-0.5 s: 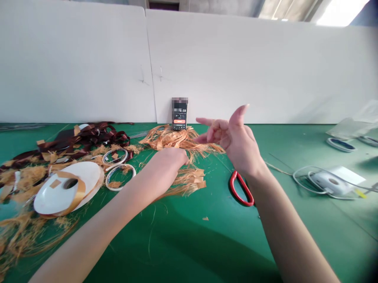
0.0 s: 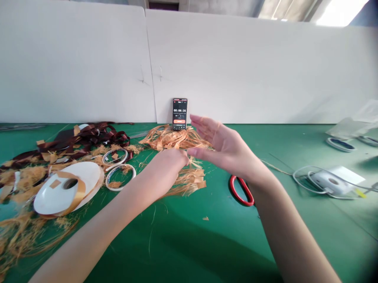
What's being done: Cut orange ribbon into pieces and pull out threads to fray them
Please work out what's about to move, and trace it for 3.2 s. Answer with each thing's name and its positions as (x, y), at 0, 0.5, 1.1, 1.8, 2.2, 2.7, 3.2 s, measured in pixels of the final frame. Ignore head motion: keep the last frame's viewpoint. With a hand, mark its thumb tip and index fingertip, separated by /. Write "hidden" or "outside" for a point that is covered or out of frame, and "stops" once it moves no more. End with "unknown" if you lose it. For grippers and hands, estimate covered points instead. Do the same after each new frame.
orange ribbon piece: hidden hidden (177, 146) (180, 157) (171, 163) (185, 158) (186, 156)
wad of orange threads: hidden (212, 136) (200, 140) (207, 134) (209, 130) (210, 125) (219, 130)
right hand: (197, 145)/(189, 118) (227, 111)/(193, 142) (190, 150)/(175, 133) (209, 118)/(206, 149) (213, 118)/(178, 152) (192, 140)/(194, 147) (228, 114)/(197, 128)

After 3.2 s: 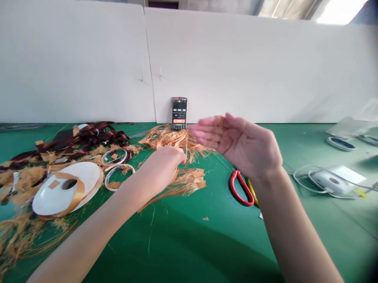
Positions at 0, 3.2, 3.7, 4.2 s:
orange ribbon piece: (185, 156) hidden (181, 175) (177, 178)
wad of orange threads: (219, 130) (210, 120) (212, 146) (213, 143)
right hand: (228, 113)/(197, 128) (205, 150)/(193, 122) (218, 112)/(195, 150) (215, 127)/(188, 136)

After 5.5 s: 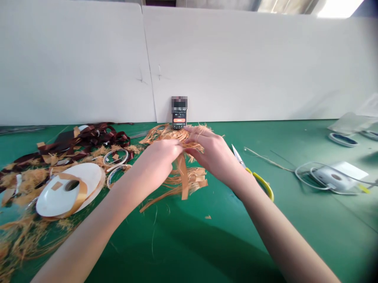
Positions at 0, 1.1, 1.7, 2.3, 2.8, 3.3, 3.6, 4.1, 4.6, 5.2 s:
orange ribbon piece: (183, 169) (170, 161) (171, 161) (176, 166) (172, 160) (174, 157) (182, 159) (189, 153) (170, 154) (180, 156)
wad of orange threads: (201, 131) (224, 169) (226, 156) (225, 151) (224, 138) (216, 146) (217, 133) (215, 123) (205, 139) (212, 112)
left hand: (166, 155)/(183, 159) (154, 151)/(149, 141) (163, 170)/(158, 162) (172, 174)/(179, 161) (163, 161)/(160, 143) (160, 152)/(152, 141) (164, 152)/(155, 141) (170, 151)/(163, 139) (161, 144)/(154, 128) (162, 147)/(158, 133)
right hand: (190, 147)/(182, 142) (212, 175)/(225, 180) (234, 142)/(217, 147) (224, 135)/(211, 151) (202, 150)/(210, 155) (200, 144)/(193, 155) (205, 139)/(192, 147) (200, 127)/(200, 146) (198, 153)/(191, 147) (206, 134)/(192, 103)

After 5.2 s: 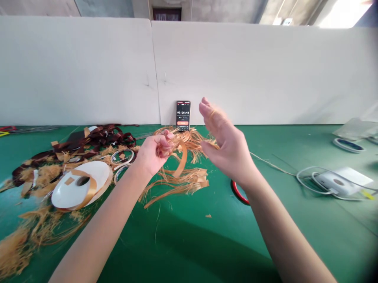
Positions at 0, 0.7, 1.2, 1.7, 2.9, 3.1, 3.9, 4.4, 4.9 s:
orange ribbon piece: (183, 156) (184, 157) (187, 158) (178, 158) (176, 158) (170, 162) (183, 156) (187, 155) (184, 154)
wad of orange threads: (213, 117) (209, 125) (211, 131) (206, 147) (209, 137) (214, 133) (236, 115) (220, 129) (207, 145)
left hand: (167, 147)/(164, 134) (167, 148)/(165, 135) (166, 148)/(165, 134) (165, 147)/(162, 132) (163, 147)/(161, 132) (160, 145)/(158, 131) (164, 149)/(166, 137) (163, 149)/(165, 137) (161, 147)/(163, 136)
right hand: (207, 137)/(195, 109) (207, 138)/(192, 125) (212, 121)/(223, 151) (194, 159)/(194, 160) (207, 146)/(197, 152) unknown

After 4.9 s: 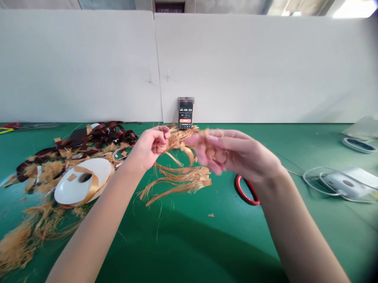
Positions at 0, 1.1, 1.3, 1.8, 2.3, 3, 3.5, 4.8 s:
orange ribbon piece: (187, 152) (184, 155) (189, 157) (187, 150) (182, 159) (187, 150) (180, 167) (177, 165)
wad of orange threads: (213, 141) (211, 146) (213, 143) (229, 116) (215, 154) (241, 112) (215, 153) (216, 164)
left hand: (163, 144)/(165, 132) (163, 143)/(165, 131) (162, 143)/(163, 131) (167, 149)/(172, 137) (163, 144)/(164, 133) (165, 147)/(170, 138) (163, 144)/(166, 137) (167, 153)/(174, 157)
right hand: (203, 139)/(185, 143) (201, 156)/(194, 150) (198, 148)/(212, 164) (203, 132)/(194, 127) (220, 116)/(197, 165) (212, 129)/(203, 128) (229, 110)/(193, 163) (216, 123)/(198, 180)

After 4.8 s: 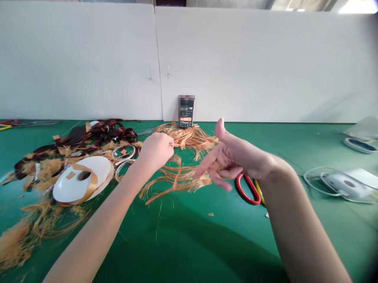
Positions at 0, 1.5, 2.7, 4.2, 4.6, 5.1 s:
orange ribbon piece: (178, 164) (181, 180) (204, 208) (201, 215) (193, 214) (200, 215)
wad of orange threads: (219, 164) (217, 181) (236, 185) (231, 167) (228, 183) (226, 172)
left hand: (167, 151)/(174, 155) (150, 180)/(158, 166) (183, 229)/(187, 209) (196, 231)/(197, 205) stops
right hand: (218, 121)/(200, 180) (207, 198)/(205, 185) (221, 195)/(223, 191) (219, 177)/(211, 170) (230, 161)/(216, 186) (220, 175)/(207, 162)

